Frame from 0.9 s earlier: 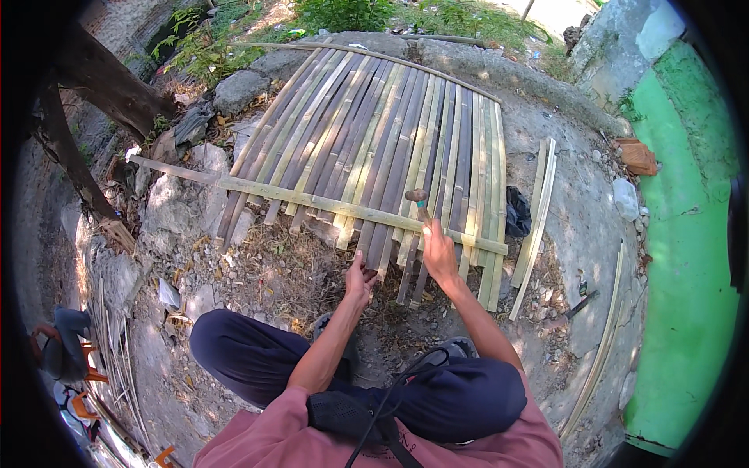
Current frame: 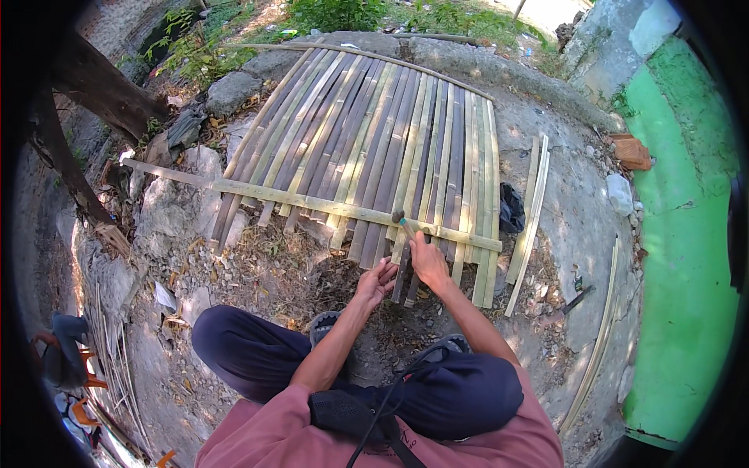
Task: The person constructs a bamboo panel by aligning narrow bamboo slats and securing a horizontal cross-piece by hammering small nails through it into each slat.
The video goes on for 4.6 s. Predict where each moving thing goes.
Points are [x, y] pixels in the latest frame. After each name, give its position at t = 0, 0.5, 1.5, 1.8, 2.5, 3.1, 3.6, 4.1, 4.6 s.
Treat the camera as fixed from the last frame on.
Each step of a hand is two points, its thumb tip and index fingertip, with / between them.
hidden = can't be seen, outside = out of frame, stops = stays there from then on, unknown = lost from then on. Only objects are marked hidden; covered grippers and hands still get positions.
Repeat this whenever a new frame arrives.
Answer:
hammer with teal handle: [406, 228] [402, 230] [418, 216] [427, 222] [510, 324] [505, 329] [499, 323] [489, 300] [494, 301]
left hand: [381, 259]/[389, 259] [376, 259]/[387, 259] [371, 257]/[386, 256] [370, 255]/[386, 256] [275, 212]/[266, 224] [256, 209]/[257, 214] [256, 209]/[258, 209] [247, 208]/[248, 204] [258, 214]/[257, 205]
right hand: [410, 242]/[418, 243] [409, 238]/[416, 239] [413, 234]/[420, 233] [431, 236]/[434, 239] [503, 327]/[497, 328] [494, 334]/[492, 337] [494, 324]/[493, 326] [483, 299]/[485, 304] [486, 298]/[487, 303]

